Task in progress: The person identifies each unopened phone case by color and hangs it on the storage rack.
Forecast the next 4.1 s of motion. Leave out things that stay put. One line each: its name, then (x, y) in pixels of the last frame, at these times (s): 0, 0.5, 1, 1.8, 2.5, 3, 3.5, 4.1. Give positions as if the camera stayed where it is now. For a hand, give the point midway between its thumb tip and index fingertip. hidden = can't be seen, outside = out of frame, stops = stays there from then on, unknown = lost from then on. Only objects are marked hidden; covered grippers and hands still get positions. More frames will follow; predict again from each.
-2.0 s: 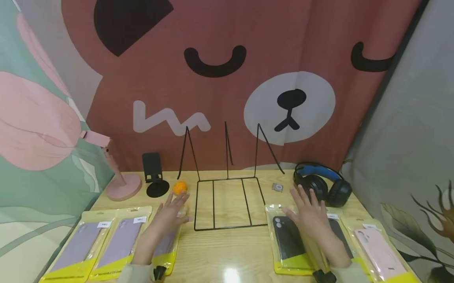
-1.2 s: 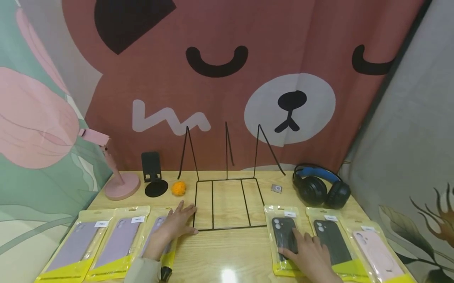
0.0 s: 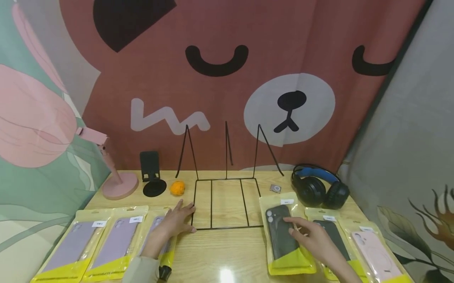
black phone case in yellow pouch: (285, 233) (244, 210) (234, 196) (228, 159) (226, 150) stops
right hand: (286, 225) (255, 214) (245, 198) (237, 163) (238, 157) (292, 198) (327, 234) (324, 240)

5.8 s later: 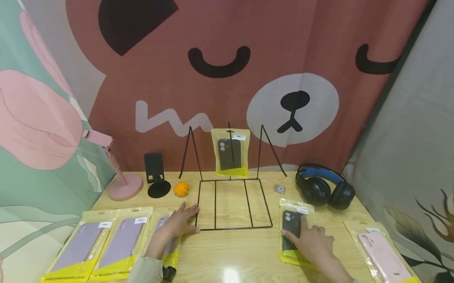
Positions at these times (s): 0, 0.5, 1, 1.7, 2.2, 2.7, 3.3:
black phone case in yellow pouch: (296, 232) (304, 237) (303, 241) (245, 203) (238, 198) (236, 199) (236, 203)
right hand: (296, 226) (302, 233) (303, 229) (257, 201) (249, 193) stops

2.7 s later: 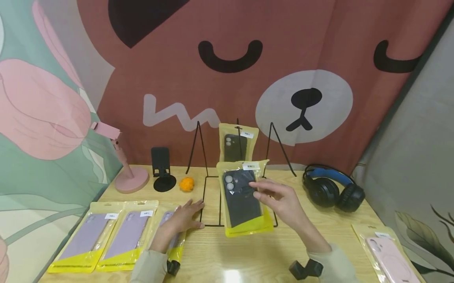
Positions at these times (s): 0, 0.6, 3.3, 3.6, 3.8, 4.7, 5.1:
black phone case in yellow pouch: (243, 198) (243, 201) (238, 160) stops
pink phone case in yellow pouch: (391, 259) (391, 259) (385, 258) (381, 257) (370, 257) (302, 231) (298, 214)
right hand: (255, 191) (255, 194) (382, 255) (378, 247) (370, 242) (315, 228) (313, 212)

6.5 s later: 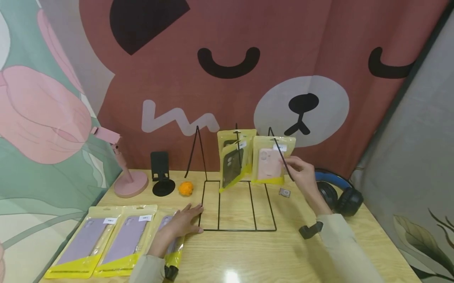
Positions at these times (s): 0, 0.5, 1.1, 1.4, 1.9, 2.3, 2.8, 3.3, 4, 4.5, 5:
purple phone case in yellow pouch: (84, 241) (84, 241) (84, 241) (84, 241) (84, 241) (84, 241) (85, 239) (86, 238) (82, 222) (123, 205) (159, 212)
right hand: (286, 163) (291, 195) (274, 220) stops

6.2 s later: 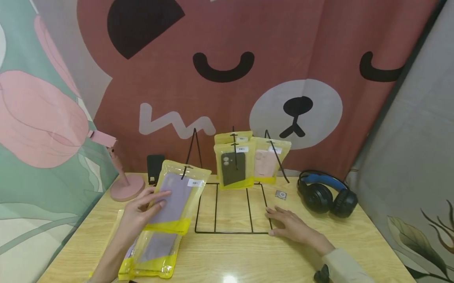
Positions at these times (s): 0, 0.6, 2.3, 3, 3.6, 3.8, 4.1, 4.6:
purple phone case in yellow pouch: (175, 197) (188, 168) (196, 164) stops
purple phone case in yellow pouch: (128, 249) (128, 249) (122, 241) (106, 231) (135, 213) (145, 218) (161, 222) (172, 216)
left hand: (169, 198) (182, 172) (127, 233) (111, 212) (124, 209) (134, 218) (152, 221) (166, 212)

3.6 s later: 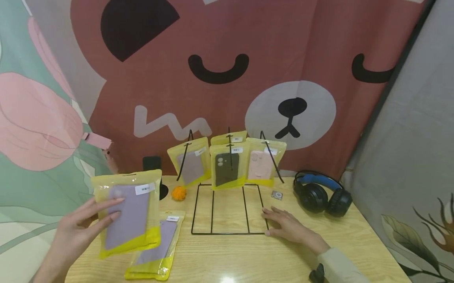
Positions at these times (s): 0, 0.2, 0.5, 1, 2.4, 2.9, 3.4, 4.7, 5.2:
purple phone case in yellow pouch: (129, 214) (139, 219) (154, 222) (166, 217) (187, 179) (189, 173) stops
purple phone case in yellow pouch: (158, 248) (158, 248) (158, 248) (158, 248) (158, 248) (158, 248) (155, 246) (143, 242) (142, 231)
left hand: (119, 210) (128, 219) (147, 222) (161, 213) (180, 179) (170, 192) (169, 230) (149, 222) (143, 227)

